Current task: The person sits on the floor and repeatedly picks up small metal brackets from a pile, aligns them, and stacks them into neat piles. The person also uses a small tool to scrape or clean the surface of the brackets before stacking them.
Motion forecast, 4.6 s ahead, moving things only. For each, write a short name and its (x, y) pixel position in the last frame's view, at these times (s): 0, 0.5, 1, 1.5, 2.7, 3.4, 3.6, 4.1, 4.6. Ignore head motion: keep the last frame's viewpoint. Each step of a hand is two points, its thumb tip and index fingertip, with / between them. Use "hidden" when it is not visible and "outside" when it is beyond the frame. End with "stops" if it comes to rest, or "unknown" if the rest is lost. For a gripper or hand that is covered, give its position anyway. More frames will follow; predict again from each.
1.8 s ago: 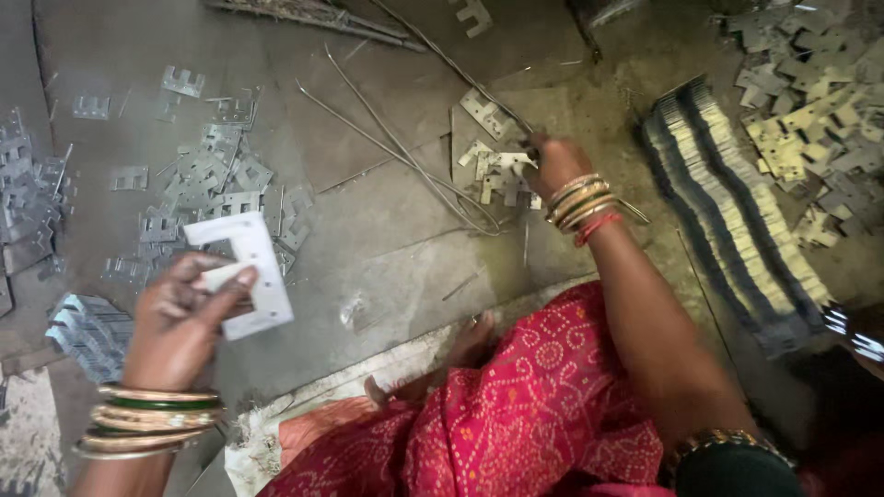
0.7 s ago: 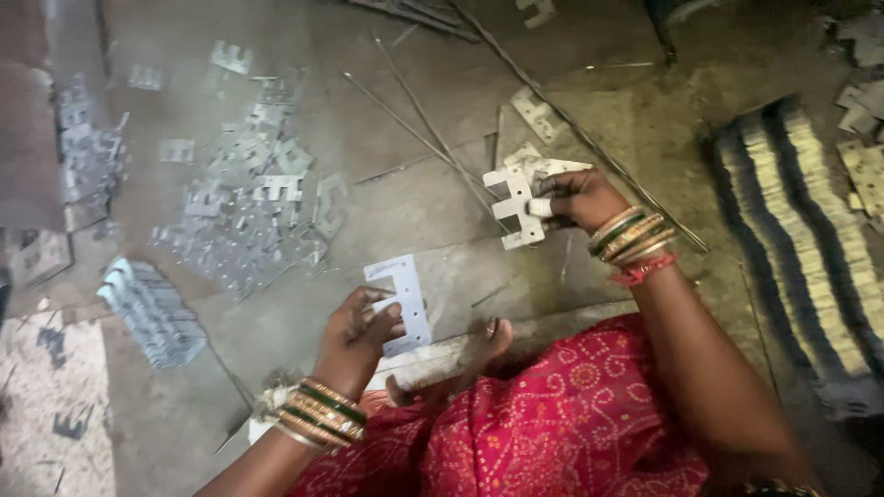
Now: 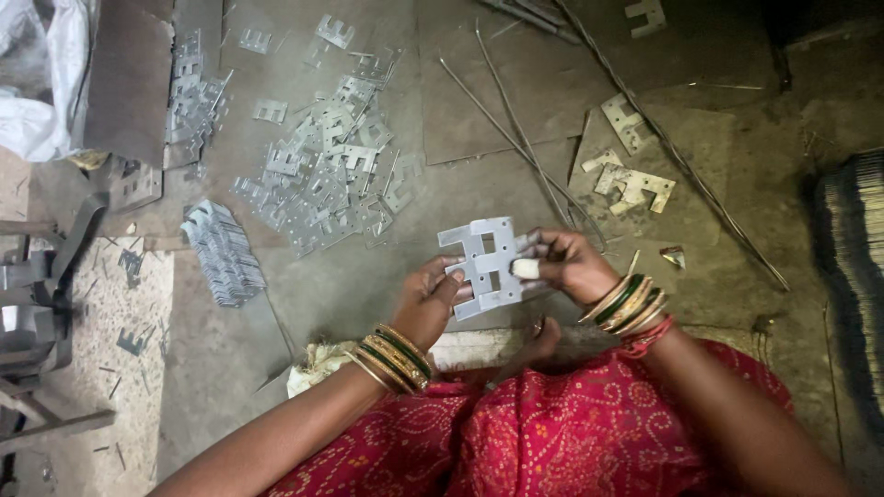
stack of E-shaped metal plates: (467, 265) (459, 288) (464, 289) (463, 278) (455, 277) (438, 262) (435, 256) (438, 276) (436, 283)
E-shaped metal plate: (648, 191) (648, 191) (618, 187) (554, 190) hidden hidden hidden hidden hidden
E-shaped metal plate: (605, 170) (605, 170) (605, 170) (605, 170) (605, 166) (516, 198) (480, 234) hidden hidden
E-shaped metal plate: (628, 123) (628, 123) (628, 123) (628, 123) (628, 123) (628, 123) (628, 123) (628, 123) (610, 154)
left hand: (459, 276)/(468, 264) (464, 299)/(462, 279) (468, 295)/(470, 286) (465, 278)/(469, 266) (459, 275)/(461, 259) (437, 261)/(426, 241) (435, 251)/(424, 236) (446, 277)/(438, 250) (445, 284)/(437, 258)
right hand: (524, 269)/(515, 253) (544, 235)/(545, 216) (630, 203)/(639, 179) (578, 196)/(576, 186) (596, 190)/(641, 161) (547, 199)/(536, 181) (515, 235)/(501, 216) (577, 172)/(588, 149) (638, 156)/(637, 151)

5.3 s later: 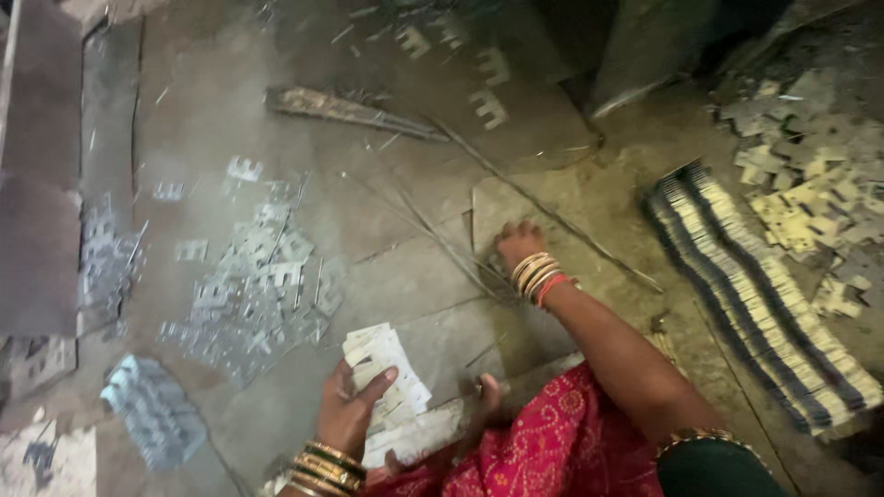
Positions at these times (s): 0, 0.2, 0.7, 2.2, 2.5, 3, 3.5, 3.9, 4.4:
stack of E-shaped metal plates: (387, 373) (382, 377) (339, 373) (335, 369) stops
left hand: (393, 375)/(384, 353) (387, 378)/(377, 355) (342, 380)/(333, 357) (343, 368)/(335, 342) stops
right hand: (505, 252)/(503, 240) (490, 257)/(498, 232) (473, 276)/(467, 264) (684, 223)/(644, 203) (694, 217)/(658, 197) (693, 219)/(656, 206) (631, 197)/(600, 183) (734, 231)/(699, 195) (662, 198)/(627, 180)

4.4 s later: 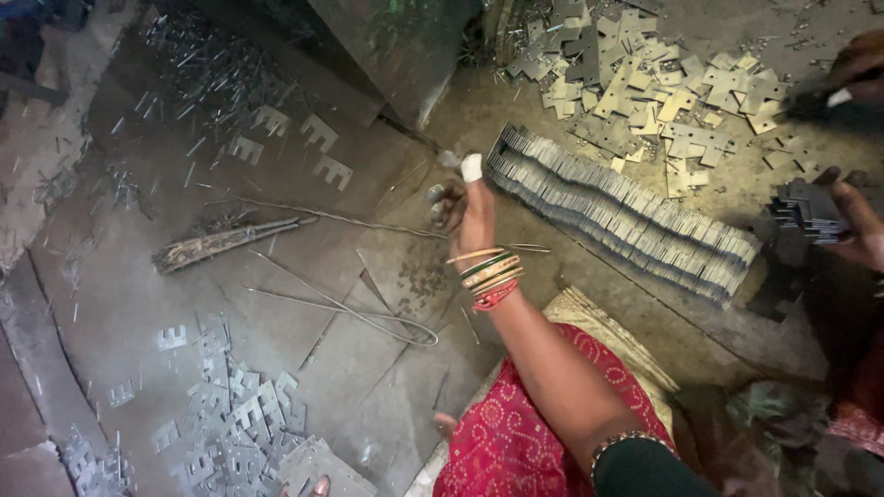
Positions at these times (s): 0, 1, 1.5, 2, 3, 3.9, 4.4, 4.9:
stack of E-shaped metal plates: (326, 471) (328, 467) (344, 471) (351, 468) (350, 461) (332, 458) (330, 470) (331, 472)
hairpin-bent wire: (348, 309) (348, 309) (348, 309) (348, 309) (348, 309) (350, 274) (343, 279) (343, 279)
left hand: (334, 458)/(319, 436) (330, 466)/(314, 442) (343, 477)/(330, 453) (346, 467)/(335, 444) (343, 459)/(334, 436) (325, 455)/(313, 435) (322, 473)/(312, 449) (325, 473)/(315, 456)
right hand: (476, 169)/(447, 167) (384, 228)/(379, 224) (378, 267)/(382, 251) (383, 281)/(387, 268) (447, 246)/(458, 235) (433, 272)/(425, 257) (439, 359)/(437, 337) (439, 366)/(423, 332)

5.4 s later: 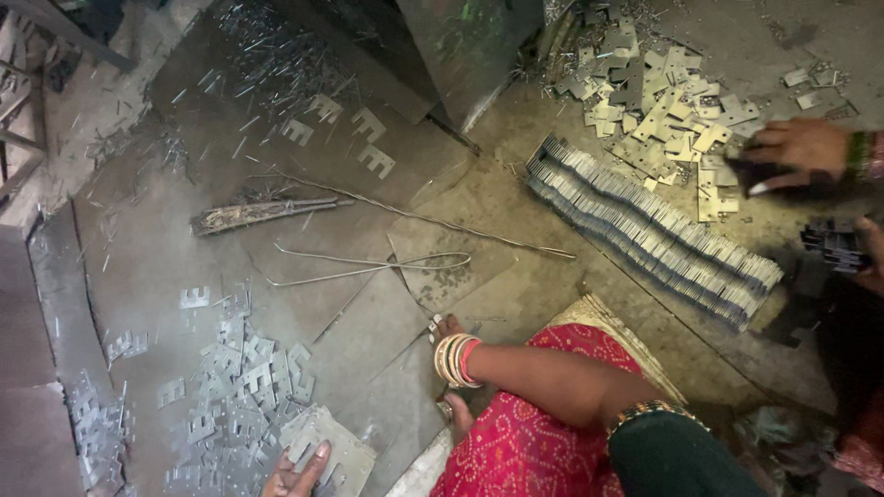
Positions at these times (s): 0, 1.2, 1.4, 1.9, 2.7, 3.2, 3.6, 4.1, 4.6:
left hand: (325, 453)/(316, 444) (338, 443)/(327, 421) (333, 449)/(323, 428) (334, 451)/(325, 432) (340, 448)/(328, 429) (338, 442)/(328, 420) (330, 451)/(310, 440) (326, 452)/(313, 441) (334, 449)/(325, 426)
right hand: (449, 370)/(439, 343) (434, 363)/(418, 345) (432, 359)/(431, 352) (433, 373)/(424, 352) (453, 375)/(443, 355) (426, 288)/(422, 282) (430, 361)/(429, 354) (421, 351)/(424, 351) (455, 345)/(445, 335)

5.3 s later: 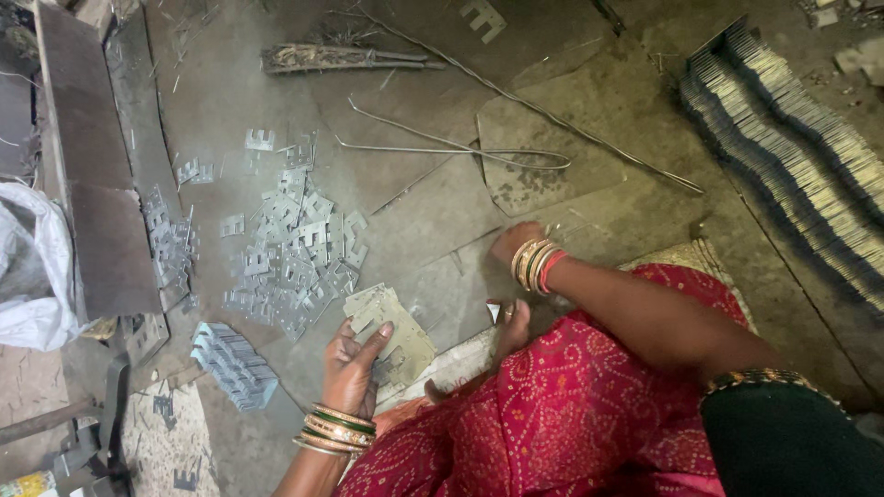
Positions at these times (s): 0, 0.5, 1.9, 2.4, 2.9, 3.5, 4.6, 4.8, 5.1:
stack of E-shaped metal plates: (389, 333) (396, 330) (383, 331) (355, 308) (366, 315) (380, 321) (388, 328) stops
left hand: (385, 330)/(378, 305) (393, 327)/(382, 303) (377, 329)/(370, 306) (352, 309)/(334, 289) (361, 312)/(349, 293) (376, 318)/(366, 296) (385, 326)/(372, 302) stops
right hand: (508, 257)/(510, 254) (545, 259)/(545, 248) (538, 191)/(543, 192) (468, 284)/(460, 277) (437, 305)/(437, 297) (513, 232)/(517, 232) (543, 201)/(544, 195) (548, 188)/(552, 184) (551, 160)/(555, 135)

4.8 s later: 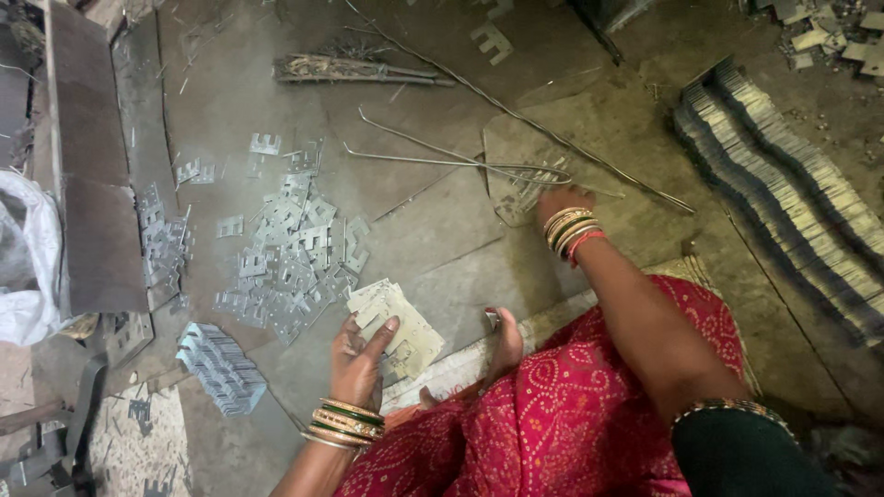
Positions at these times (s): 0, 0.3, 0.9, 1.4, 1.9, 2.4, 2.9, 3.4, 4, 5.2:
stack of E-shaped metal plates: (395, 327) (395, 329) (394, 329) (396, 333) (396, 334) (397, 335) (397, 332) (401, 323) (386, 317) (317, 327)
hairpin-bent wire: (464, 162) (467, 151) (465, 133) stops
flat grey metal sheet: (544, 163) (544, 163) (544, 163) (543, 163) (540, 172) (538, 170) (542, 174) (570, 215) (572, 207) (497, 210)
bunch of thin metal slivers: (536, 185) (536, 185) (536, 185) (536, 185) (530, 190) (529, 190) (533, 196) (563, 232) (565, 232) (477, 234)
left hand: (392, 323)/(383, 300) (391, 323)/(384, 303) (392, 323)/(384, 304) (392, 326)/(386, 307) (395, 326)/(388, 308) (394, 328)/(388, 310) (396, 326)/(390, 308) (398, 317)/(388, 296) (383, 312)/(370, 292) (310, 317)/(304, 308)
right hand: (549, 202)/(552, 199) (553, 176)/(557, 153) (575, 145)/(589, 127) (573, 162)/(609, 130) (577, 172)/(627, 136) (565, 164)/(625, 126) (579, 166)/(613, 143) (613, 191)/(639, 174) (630, 154)/(636, 143) (539, 191)/(560, 163)

